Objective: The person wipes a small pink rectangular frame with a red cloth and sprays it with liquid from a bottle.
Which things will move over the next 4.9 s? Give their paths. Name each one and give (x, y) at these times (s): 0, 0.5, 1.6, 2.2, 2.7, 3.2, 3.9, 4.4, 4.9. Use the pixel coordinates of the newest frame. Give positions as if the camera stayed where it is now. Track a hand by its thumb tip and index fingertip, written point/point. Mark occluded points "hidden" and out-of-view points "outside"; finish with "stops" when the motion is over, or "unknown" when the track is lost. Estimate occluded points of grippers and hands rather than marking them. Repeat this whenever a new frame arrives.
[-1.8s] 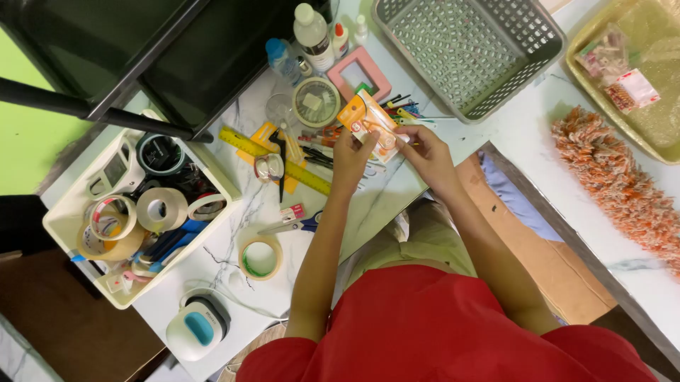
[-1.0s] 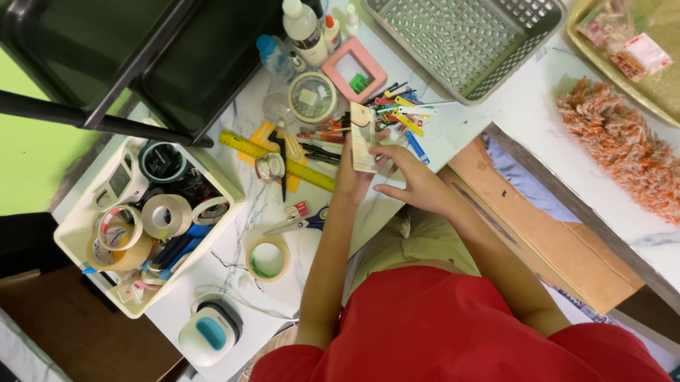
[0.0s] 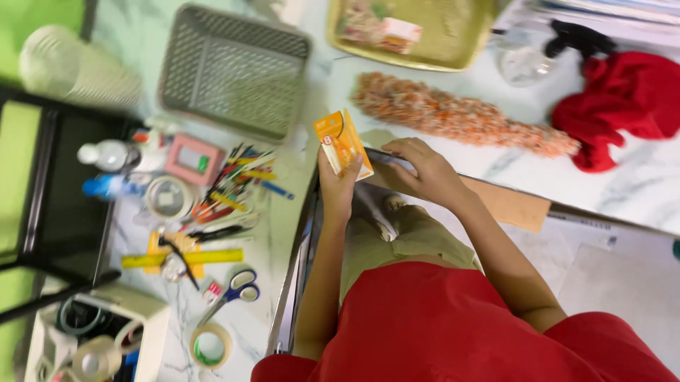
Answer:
orange correction tape package: (342, 144) (453, 113) (362, 141) (360, 115) (399, 43) (441, 19) (466, 15) stops
red cloth: (622, 104) (672, 65) (409, 115) (405, 128) (458, 119) (460, 116) (358, 133) (276, 164) (244, 194)
left hand: (359, 157)/(336, 137) (469, 125)/(464, 105) (360, 162)/(371, 149) (375, 138)/(376, 124) (396, 42)/(393, 44) (437, 21)/outside (341, 159)/(342, 146) (285, 196)/(261, 172) (238, 198)/(239, 184)
right hand: (393, 166)/(388, 150) (593, 123)/(611, 107) (397, 106)/(407, 76) (398, 109)/(400, 93) (477, 86)/(471, 76) (477, 93)/(473, 83) (374, 105)/(362, 97) (296, 165)/(290, 148) (280, 187)/(252, 171)

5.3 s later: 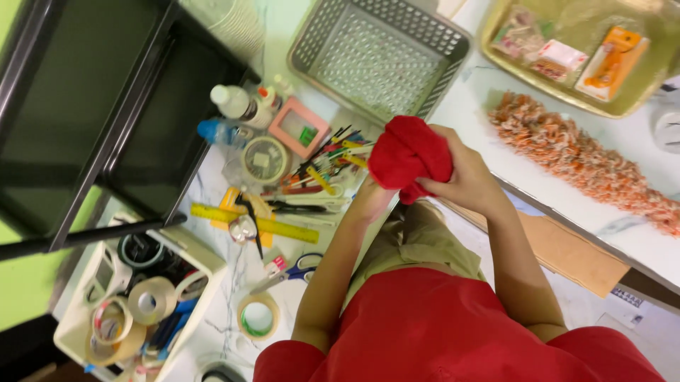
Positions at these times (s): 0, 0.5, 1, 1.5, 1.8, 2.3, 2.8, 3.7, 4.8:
red cloth: (409, 157) (455, 131) (485, 142) stops
gray perforated basket: (379, 58) (379, 58) (385, 59) (355, 13) outside outside stops
left hand: (404, 173)/(405, 148) (437, 124)/(448, 95) (437, 67)/(428, 40) (402, 84)/(408, 63) (359, 43)/(367, 22) outside outside outside outside
right hand: (419, 183)/(426, 130) (469, 144)/(477, 98) (460, 48)/(467, 22) (436, 16)/outside (388, 34)/outside outside outside outside outside

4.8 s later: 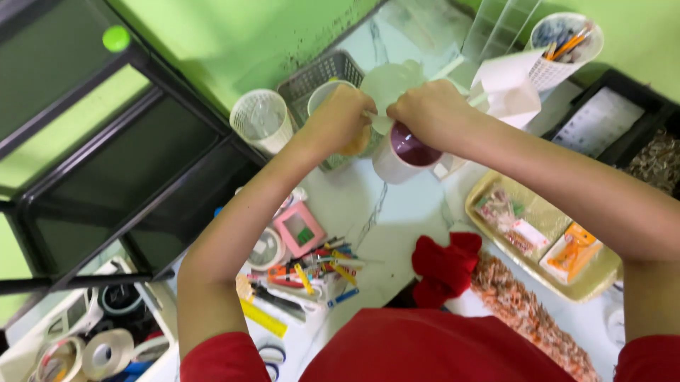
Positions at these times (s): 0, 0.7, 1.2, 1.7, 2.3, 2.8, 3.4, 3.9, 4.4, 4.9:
gold mug with yellow handle: (336, 111) (351, 203) (354, 201) (356, 205) (347, 237) stops
mug with pink interior: (409, 149) (411, 220) (402, 219) (401, 224) (401, 224) (401, 224) (401, 224) (401, 227) (402, 227) (452, 227)
frosted glass mug: (389, 87) (383, 180) (382, 177) (377, 194) stops
white cardboard box: (455, 157) (455, 157) (455, 157) (466, 140) (439, 169) (347, 270) (357, 285) (365, 276) (364, 275) (381, 244)
left hand: (368, 124)/(374, 112) (373, 208)/(378, 207) (373, 209)/(377, 201) (383, 217)/(380, 196) (401, 275)/(369, 222) (348, 322)/(313, 289) (354, 342)/(322, 294) (368, 338)/(331, 295) (374, 341)/(332, 299) (394, 307)/(356, 266)
right hand: (406, 121)/(407, 120) (407, 205)/(406, 206) (403, 202)/(406, 203) (447, 175)/(455, 162) (434, 230)/(429, 228) (352, 323)/(348, 307) (385, 312)/(383, 291) (405, 260)/(399, 238) (399, 260)/(399, 222) (447, 276)/(467, 231)

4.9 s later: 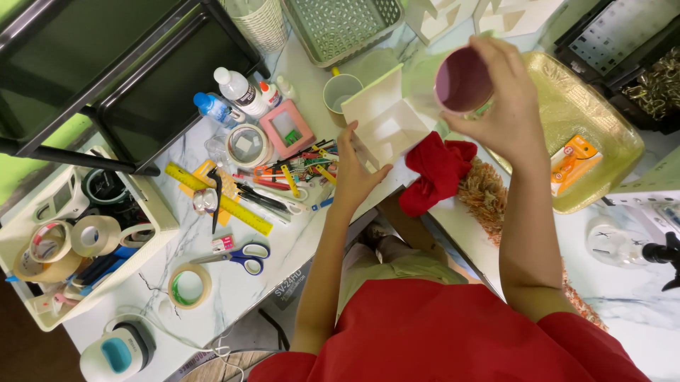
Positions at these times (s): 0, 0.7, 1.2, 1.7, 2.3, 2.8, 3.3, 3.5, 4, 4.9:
mug with pink interior: (461, 81) (389, 134) (388, 130) (394, 123) hidden hidden hidden hidden hidden hidden
white cardboard box: (385, 122) (383, 113) (382, 108) (390, 114) (398, 116) (397, 118) (396, 119) (397, 117) (397, 110) (473, 22)
left hand: (391, 168)/(354, 123) (395, 163)/(360, 116) (394, 162)/(360, 111) (391, 150)/(380, 124) (394, 151)/(378, 126) (387, 153)/(391, 141) (391, 161)/(391, 144) (391, 155)/(392, 144) (396, 147)/(388, 137) (459, 56)/(453, 49)
right hand: (447, 113)/(476, 47) (389, 158)/(387, 110) (388, 154)/(384, 112) (422, 116)/(420, 103) (414, 134)/(438, 104) (426, 132)/(423, 116) (431, 133)/(421, 120) (426, 135)/(420, 120) (416, 136)/(423, 116) (486, 51)/(489, 23)

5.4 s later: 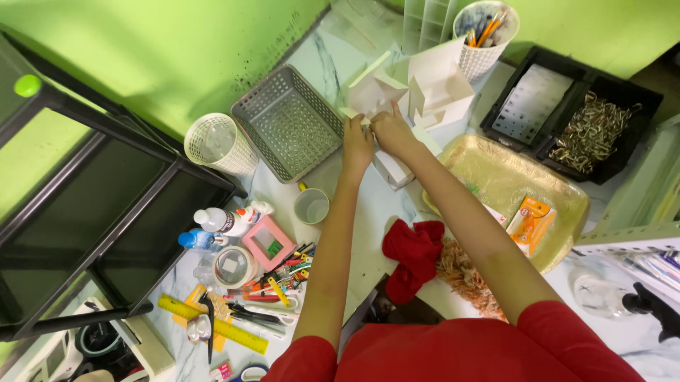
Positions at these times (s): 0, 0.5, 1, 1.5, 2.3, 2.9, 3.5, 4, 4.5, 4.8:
frosted glass mug: (344, 172) (344, 172) (344, 172) (344, 172) (378, 195) (387, 257) (384, 235) (389, 234) (364, 231) (363, 233)
white cardboard box: (375, 95) (387, 131) (369, 261) (356, 282) (356, 277) (341, 282) (350, 285) (341, 284) (348, 271) (348, 263)
left hand: (368, 128)/(362, 113) (363, 158)/(356, 146) (363, 265)/(348, 248) (368, 281)/(337, 249) (361, 273)/(325, 246) (349, 263)/(324, 244) (353, 268)/(327, 248) (351, 265)/(322, 247) (352, 262)/(320, 245) (357, 258)/(325, 242)
right hand: (375, 131)/(376, 129) (383, 173)/(369, 163) (383, 278)/(370, 271) (376, 200)/(363, 198) (396, 222)/(399, 212) (418, 274)/(418, 261) (397, 259)/(396, 253) (410, 258)/(414, 249) (377, 247)/(375, 239) (368, 252)/(365, 247)

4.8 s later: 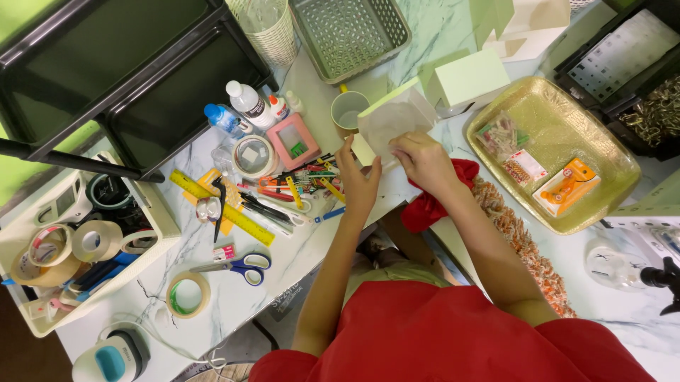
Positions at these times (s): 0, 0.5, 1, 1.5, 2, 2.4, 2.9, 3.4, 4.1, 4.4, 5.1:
white cardboard box: (391, 125) (398, 127) (402, 129) (392, 116) (400, 125) (400, 132) (401, 133) (401, 132) (407, 111) (417, 95) (428, 78)
white cardboard box: (529, 27) (529, 27) (529, 27) (529, 27) (529, 27) (529, 27) (529, 27) (529, 27) (529, 27) (529, 27) outside
left hand: (380, 159)/(353, 134) (381, 163)/(357, 135) (385, 163)/(370, 136) (386, 161)/(377, 127) (391, 152)/(365, 128) (391, 163)/(376, 143) (389, 166)/(386, 155) (390, 162)/(391, 155) (404, 148)/(404, 141) (409, 132)/(413, 123) (418, 111)/(419, 104)
right hand: (396, 152)/(394, 146) (400, 159)/(397, 155) (428, 125)/(430, 110) (417, 131)/(406, 94) (425, 109)/(431, 87) (429, 140)/(433, 129) (432, 148)/(431, 142) (429, 149)/(434, 142) (433, 126)/(439, 117) (448, 108)/(449, 95) (489, 35)/(495, 24)

